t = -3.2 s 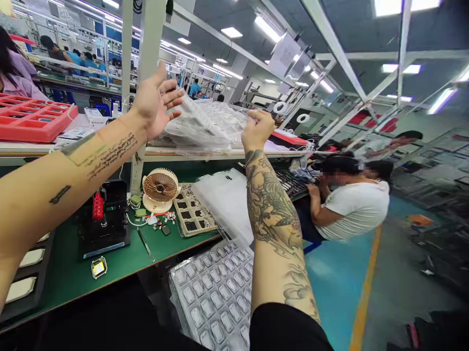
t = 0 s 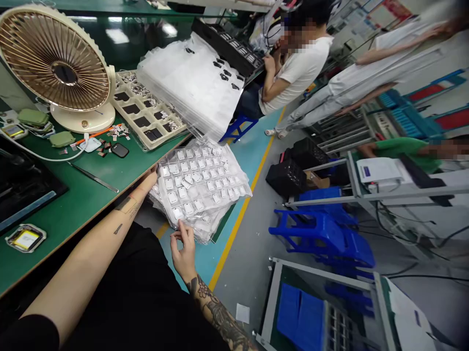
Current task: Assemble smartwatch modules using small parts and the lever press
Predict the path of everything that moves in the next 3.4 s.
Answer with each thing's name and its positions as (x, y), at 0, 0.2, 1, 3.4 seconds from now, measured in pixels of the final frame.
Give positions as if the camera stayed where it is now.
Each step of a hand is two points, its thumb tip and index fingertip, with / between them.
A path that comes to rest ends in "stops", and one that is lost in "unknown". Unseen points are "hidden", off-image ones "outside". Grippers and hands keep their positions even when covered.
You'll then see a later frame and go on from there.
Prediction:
clear plastic tray of back covers: (202, 181) (203, 180) (152, 182) (152, 182)
smartwatch module: (26, 238) (26, 238) (33, 236) outside
white watch back cover: hidden hidden (198, 173) outside
left hand: (163, 157)/(158, 152) (163, 159)/(158, 154) (42, 236)/(22, 234) (23, 235)/outside
right hand: (175, 239)/(179, 220) (184, 222)/(179, 213) (197, 174)/(200, 166) unknown

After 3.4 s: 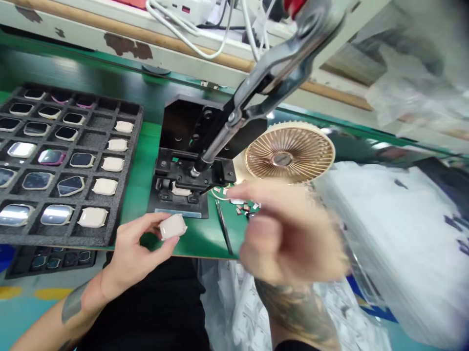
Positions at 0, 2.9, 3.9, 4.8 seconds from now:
black tweezers: (224, 227) (233, 257) (211, 224) outside
smartwatch module: (173, 228) (180, 175) hidden hidden
smartwatch module: (82, 160) (81, 159) (172, 222) (172, 223)
white watch back cover: (173, 225) (180, 174) hidden hidden
left hand: (175, 235)/(170, 218) (85, 173)/(81, 160) (173, 226)/(177, 209) (177, 227)/(176, 204)

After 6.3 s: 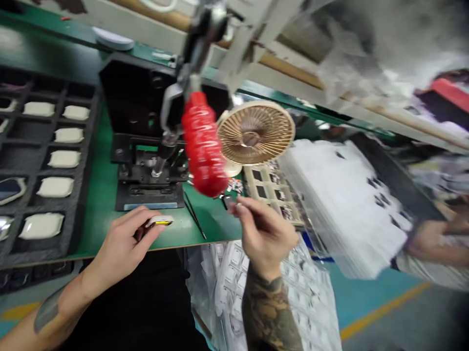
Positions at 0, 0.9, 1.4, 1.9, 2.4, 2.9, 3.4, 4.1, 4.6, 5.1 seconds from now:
press lever with red handle: (204, 144) (204, 144) (204, 144) (204, 144) (204, 144) (204, 144) (204, 144) (204, 144) (229, 138) hidden
smartwatch module: (158, 222) (141, 224) (144, 217) (146, 211) (148, 209) (142, 210) (143, 214) (142, 222) (134, 210) (136, 228)
white watch back cover: hidden hidden hidden (271, 249) (146, 229) (142, 209) (143, 210) (142, 220) (134, 207) (135, 225)
left hand: (160, 226)/(163, 222) (155, 224)/(151, 234) unknown
right hand: (238, 206)/(236, 199) (156, 229)/(145, 212) (232, 250)/(228, 241) (271, 253)/(265, 246) (165, 231)/(152, 226) (157, 221)/(147, 207) (161, 219)/(158, 204) (154, 221)/(151, 219) (177, 184)/(175, 147) (204, 185)/(202, 132)

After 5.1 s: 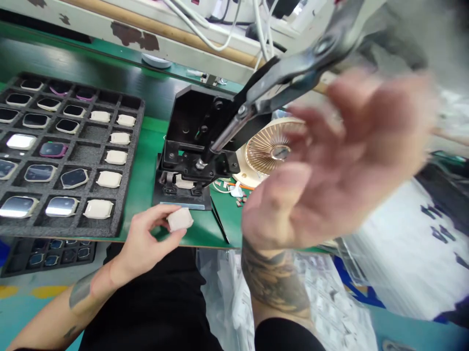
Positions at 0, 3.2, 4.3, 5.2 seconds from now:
black tweezers: (220, 222) (254, 241) (212, 229) (218, 219)
smartwatch module: (180, 220) (183, 167) stops
smartwatch module: (74, 178) (150, 214) (174, 209) (172, 207)
white watch back cover: (180, 218) (183, 166) stops
left hand: (182, 228)/(181, 212) (159, 209)/(168, 206) (180, 210)/(180, 194) (166, 199)/(176, 193)
right hand: (259, 188)/(260, 145) (242, 225)/(244, 215) (209, 228)/(203, 221) (206, 218)/(203, 212)

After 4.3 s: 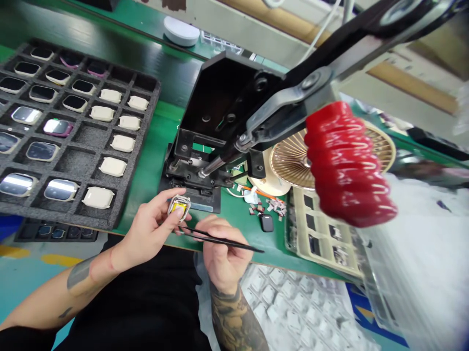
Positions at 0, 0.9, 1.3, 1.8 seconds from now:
black tweezers: (220, 240) (227, 228) (445, 330) (240, 230)
smartwatch module: (179, 208) (177, 206) (176, 209) (185, 219)
thin white liner ring: hidden (178, 198) (361, 348) hidden
left hand: (185, 211)/(187, 192) (171, 198)/(183, 191) (182, 211)/(179, 189) (190, 225)/(186, 213)
right hand: (216, 238)/(210, 228) (213, 224)/(211, 218) (437, 299)/(404, 304) (245, 239)/(235, 226)

